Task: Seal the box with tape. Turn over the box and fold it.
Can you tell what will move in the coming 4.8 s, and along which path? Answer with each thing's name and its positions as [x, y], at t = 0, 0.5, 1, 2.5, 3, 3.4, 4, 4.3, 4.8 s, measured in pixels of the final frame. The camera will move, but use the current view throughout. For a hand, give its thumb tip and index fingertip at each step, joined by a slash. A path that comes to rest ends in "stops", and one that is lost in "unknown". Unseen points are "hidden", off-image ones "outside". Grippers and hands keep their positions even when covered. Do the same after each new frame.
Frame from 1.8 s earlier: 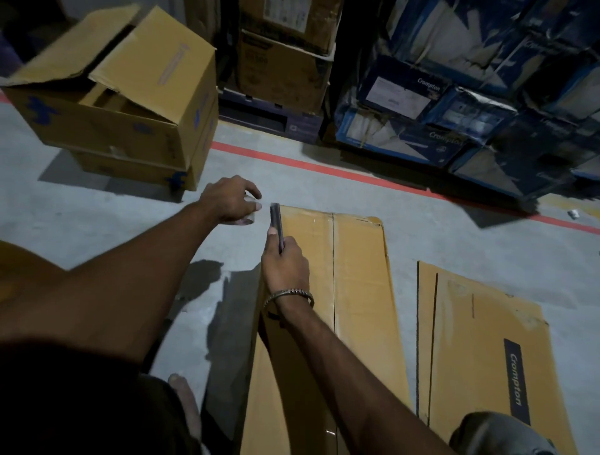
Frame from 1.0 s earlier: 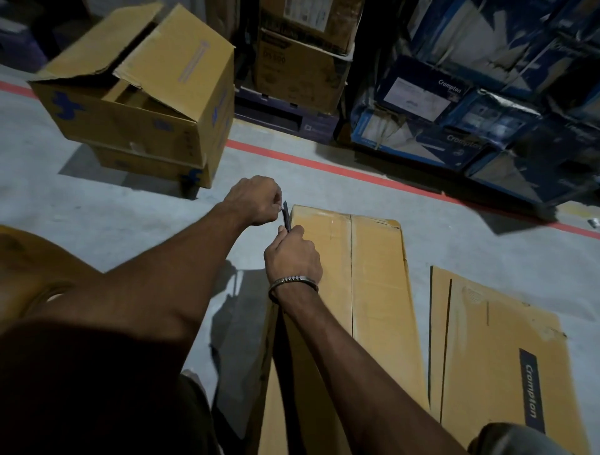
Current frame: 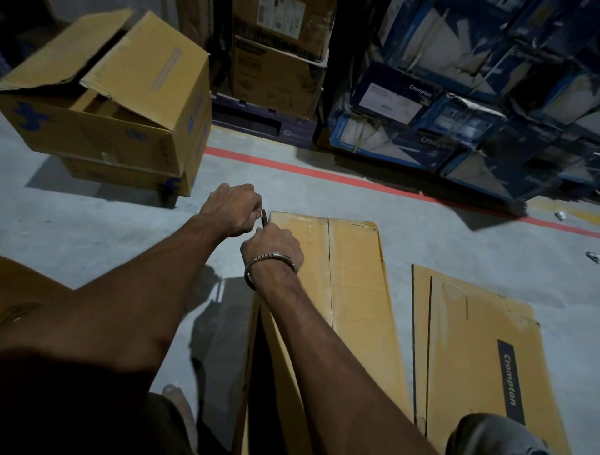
clear tape roll: hidden hidden hidden hidden [223, 223] [242, 230] [96, 289] outside outside
dark utility knife: [264, 220] [265, 221] [264, 232] [290, 204] [285, 190] [354, 249] [418, 316] [314, 287] outside
left hand: [258, 208]/[255, 209] [261, 209]/[258, 209] [261, 206]/[258, 206] [245, 205]/[242, 207] [256, 208]/[234, 207] [261, 237]/[255, 230] [294, 238]/[282, 239] [63, 271]/[84, 252] outside
right hand: [257, 234]/[265, 236] [259, 239]/[266, 239] [259, 247]/[265, 250] [284, 207]/[296, 216] [264, 216]/[293, 203] [319, 256]/[335, 262] [398, 330]/[381, 333] [284, 278]/[272, 287] outside

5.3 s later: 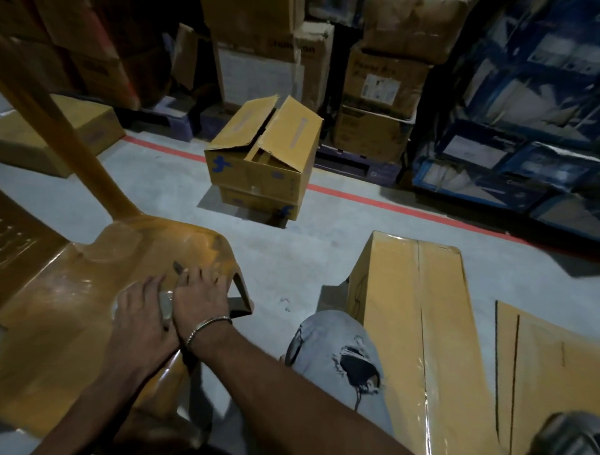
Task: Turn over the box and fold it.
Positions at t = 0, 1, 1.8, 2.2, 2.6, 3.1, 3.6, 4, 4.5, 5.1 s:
dark utility knife: [179, 270] [220, 298] stops
narrow cardboard box with barcode labels: [418, 342] [418, 342] [429, 323] [474, 255] [454, 275] [457, 272] [451, 268] [452, 267] [454, 263] [439, 266]
left hand: [184, 317]/[162, 283] [417, 290]/[404, 273] [426, 271]/[396, 265] [481, 262]/[424, 230] [437, 256]/[403, 261] [429, 262]/[412, 247] [424, 263]/[407, 241] [426, 268]/[412, 239] [444, 241]/[430, 239] [414, 294]/[405, 259]
right hand: [189, 298]/[191, 287] [457, 314]/[454, 310] [477, 287]/[490, 281] [517, 288]/[549, 276] [502, 309]/[508, 299] [504, 279]/[553, 283] [490, 260]/[525, 282] [525, 266]/[519, 282] [534, 261]/[515, 263] [497, 311]/[493, 296]

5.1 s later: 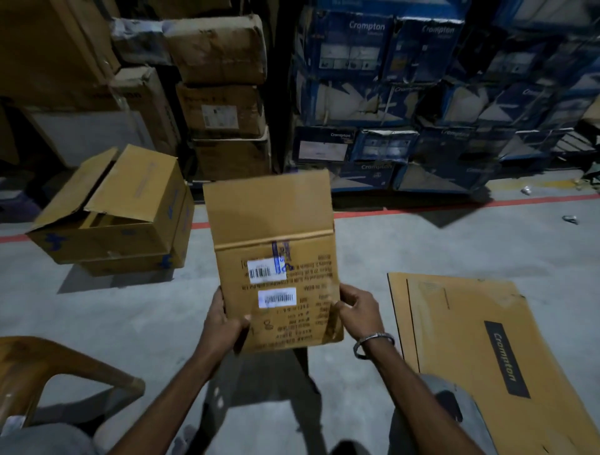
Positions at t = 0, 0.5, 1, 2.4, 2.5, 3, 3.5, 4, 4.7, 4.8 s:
narrow cardboard box with barcode labels: [278, 277] [286, 329] [289, 325] [284, 318] [283, 317] [282, 314] [285, 316] [297, 316] [286, 327] [286, 323]
left hand: [251, 319]/[236, 285] [236, 407]/[236, 389] [284, 343]/[280, 319] [260, 357]/[219, 311] [257, 359]/[211, 312] [253, 361]/[203, 315] [245, 362]/[225, 308] [298, 363]/[282, 313] [277, 390]/[265, 360] [280, 388]/[253, 357]
right hand: [331, 302]/[326, 289] [353, 398]/[355, 394] [346, 319]/[344, 326] [348, 330]/[354, 327] [343, 322]/[348, 313] [303, 242]/[316, 213] [318, 276]/[308, 252] [343, 318]/[348, 285] [289, 379]/[295, 340] [292, 389]/[295, 348]

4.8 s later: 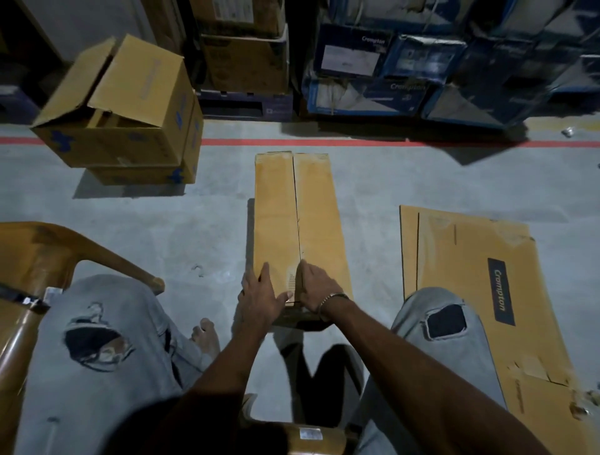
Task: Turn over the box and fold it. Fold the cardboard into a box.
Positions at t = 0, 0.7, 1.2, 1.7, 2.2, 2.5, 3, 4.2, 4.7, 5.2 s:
narrow cardboard box with barcode labels: [298, 237] [281, 201] [206, 139] [192, 129] [212, 128] stops
brown Crompton cardboard carton: [483, 293] [483, 293] [483, 293] [483, 293] [483, 293] [483, 293] [465, 307] [410, 247] [368, 193] [319, 202]
left hand: [289, 292]/[265, 264] [265, 259]/[242, 246] [194, 170]/[181, 162] [197, 168]/[188, 152] [301, 262]/[290, 252] [357, 307]/[355, 292] [369, 300]/[372, 287] [389, 241]/[379, 244] [383, 171]/[373, 170] [338, 183]/[335, 166]
right hand: [301, 293]/[305, 260] [307, 249]/[316, 251] [229, 171]/[245, 159] [214, 149]/[230, 140] [307, 250]/[309, 251] [376, 290]/[380, 295] [410, 296]/[438, 299] [412, 218]/[418, 212] [380, 141]/[379, 137] [329, 160]/[313, 174]

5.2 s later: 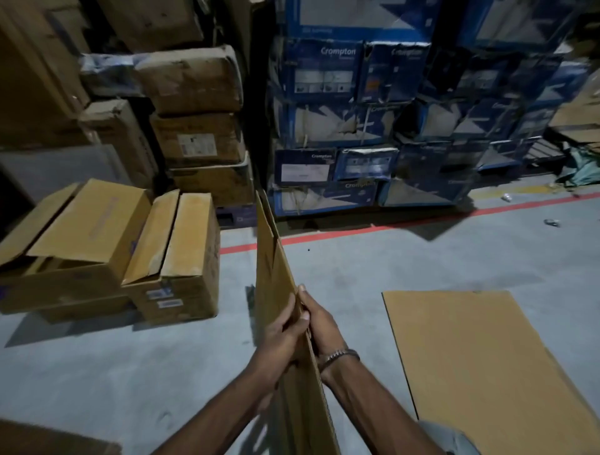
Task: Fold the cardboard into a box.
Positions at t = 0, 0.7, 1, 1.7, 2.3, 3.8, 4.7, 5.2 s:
brown Crompton cardboard carton: [291, 333] [286, 331] [288, 339] [287, 353] [288, 361] [289, 359] [281, 348] [284, 349]
left hand: [308, 311]/[302, 290] [290, 307]/[284, 286] [289, 311]/[287, 289] [269, 328]/[261, 302] [238, 328]/[233, 306] [194, 371]/[176, 348] outside/[227, 358] [244, 436]/[238, 360]
right hand: [294, 287]/[281, 299] [280, 296]/[277, 291] [279, 298]/[280, 291] [263, 308]/[278, 301] [307, 304]/[313, 296] [396, 353]/[404, 322] [371, 375]/[373, 351] [329, 377]/[336, 372]

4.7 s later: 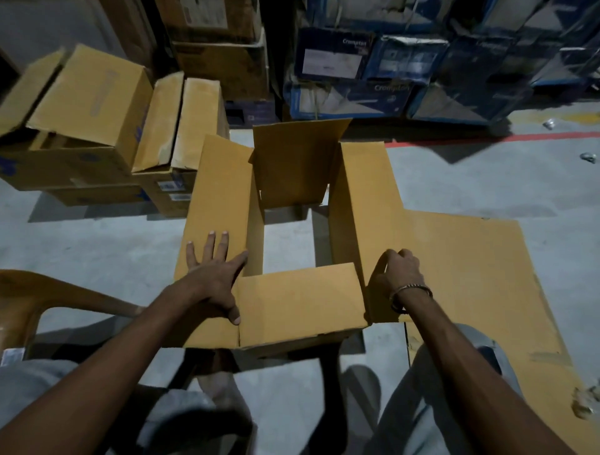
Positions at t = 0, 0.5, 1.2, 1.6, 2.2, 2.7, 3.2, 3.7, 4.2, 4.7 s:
brown Crompton cardboard carton: [295, 244] [298, 244] [297, 249] [296, 245] [310, 247] [318, 253] [312, 260] [306, 257] [309, 267] [309, 271]
left hand: [239, 323]/[243, 247] [261, 308]/[254, 250] [255, 272]/[230, 220] [242, 238]/[218, 208] [277, 211]/[265, 187] [289, 287]/[288, 253] [289, 310]/[287, 269] [293, 296]/[268, 256] [299, 312]/[244, 281] [303, 321]/[255, 282]
right hand: [378, 275]/[382, 256] [339, 272]/[345, 270] [341, 199]/[352, 180] [315, 168]/[319, 129] [330, 199]/[335, 166] [358, 240]/[391, 216] [363, 242]/[381, 229] [329, 278]/[363, 258] [324, 293]/[366, 277] [327, 300]/[372, 282]

